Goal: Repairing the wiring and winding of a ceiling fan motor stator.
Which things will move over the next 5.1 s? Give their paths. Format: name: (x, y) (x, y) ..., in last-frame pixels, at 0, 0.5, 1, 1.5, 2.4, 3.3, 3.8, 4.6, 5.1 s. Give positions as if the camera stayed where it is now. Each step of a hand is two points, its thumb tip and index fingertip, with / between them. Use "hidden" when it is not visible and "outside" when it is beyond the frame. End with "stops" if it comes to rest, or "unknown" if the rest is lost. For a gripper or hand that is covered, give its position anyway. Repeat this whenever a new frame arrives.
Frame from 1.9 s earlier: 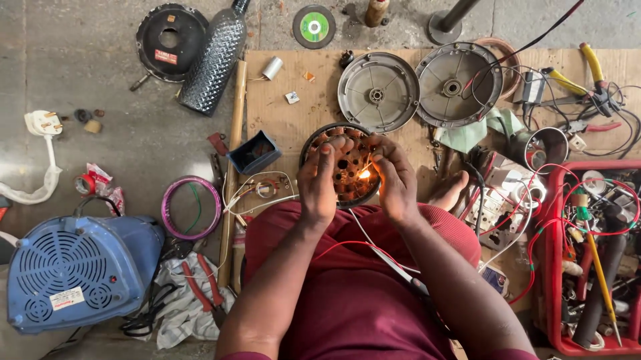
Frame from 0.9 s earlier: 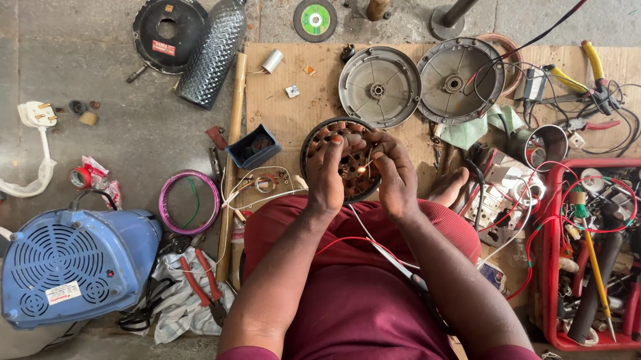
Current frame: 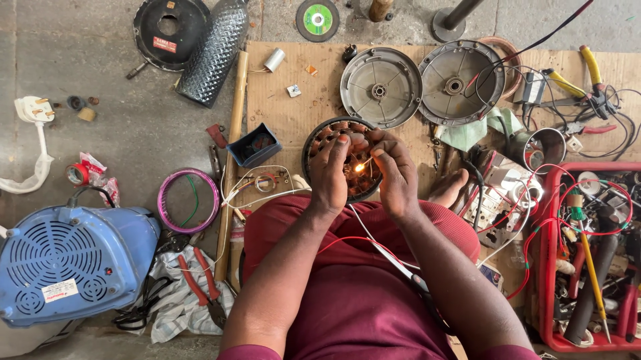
matchstick: (367, 162) (365, 155) (364, 151) (367, 162) (371, 162) (370, 163) (370, 162) (363, 151) (386, 143)
left hand: (339, 138)/(361, 139) (338, 138)/(362, 138) (337, 139)/(361, 138) (336, 138)/(361, 138) (340, 138)/(362, 139) (341, 138)/(362, 138) (340, 139)/(362, 139) (339, 138)/(362, 138) (266, 208)/(309, 236)
right hand: (379, 153)/(374, 152) (377, 148)/(372, 148) (377, 145)/(370, 142) (380, 153)/(373, 153) (383, 155)/(377, 155) (380, 158)/(375, 157) (379, 156)/(374, 156) (374, 146)/(365, 145) (404, 141)/(398, 134)

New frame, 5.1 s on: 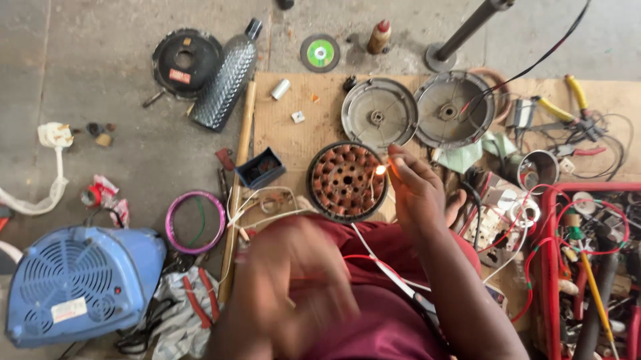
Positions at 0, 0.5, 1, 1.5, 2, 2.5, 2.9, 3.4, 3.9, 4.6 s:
right hand: (403, 164)/(397, 158) (542, 299)/(491, 278) (458, 139)/(463, 120) (353, 202)/(350, 190) (363, 200)/(358, 191) (367, 202)/(368, 199) (372, 196)/(374, 195) (400, 183)/(405, 186) (368, 208)/(372, 208) (400, 195)/(402, 194)

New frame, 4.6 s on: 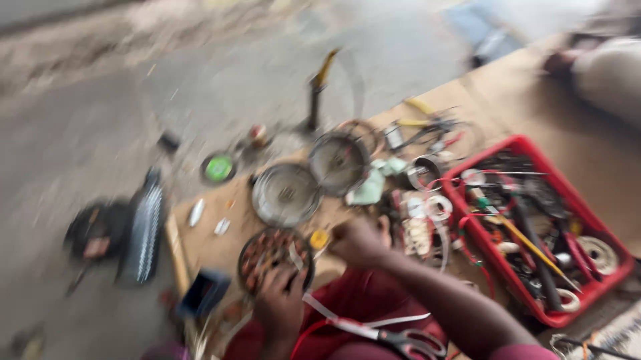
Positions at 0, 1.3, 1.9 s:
left hand: (300, 273)/(293, 270) (289, 270)/(279, 256) (290, 275)/(277, 262)
right hand: (331, 247)/(334, 244) (351, 250)/(347, 245) (354, 252)/(348, 248)

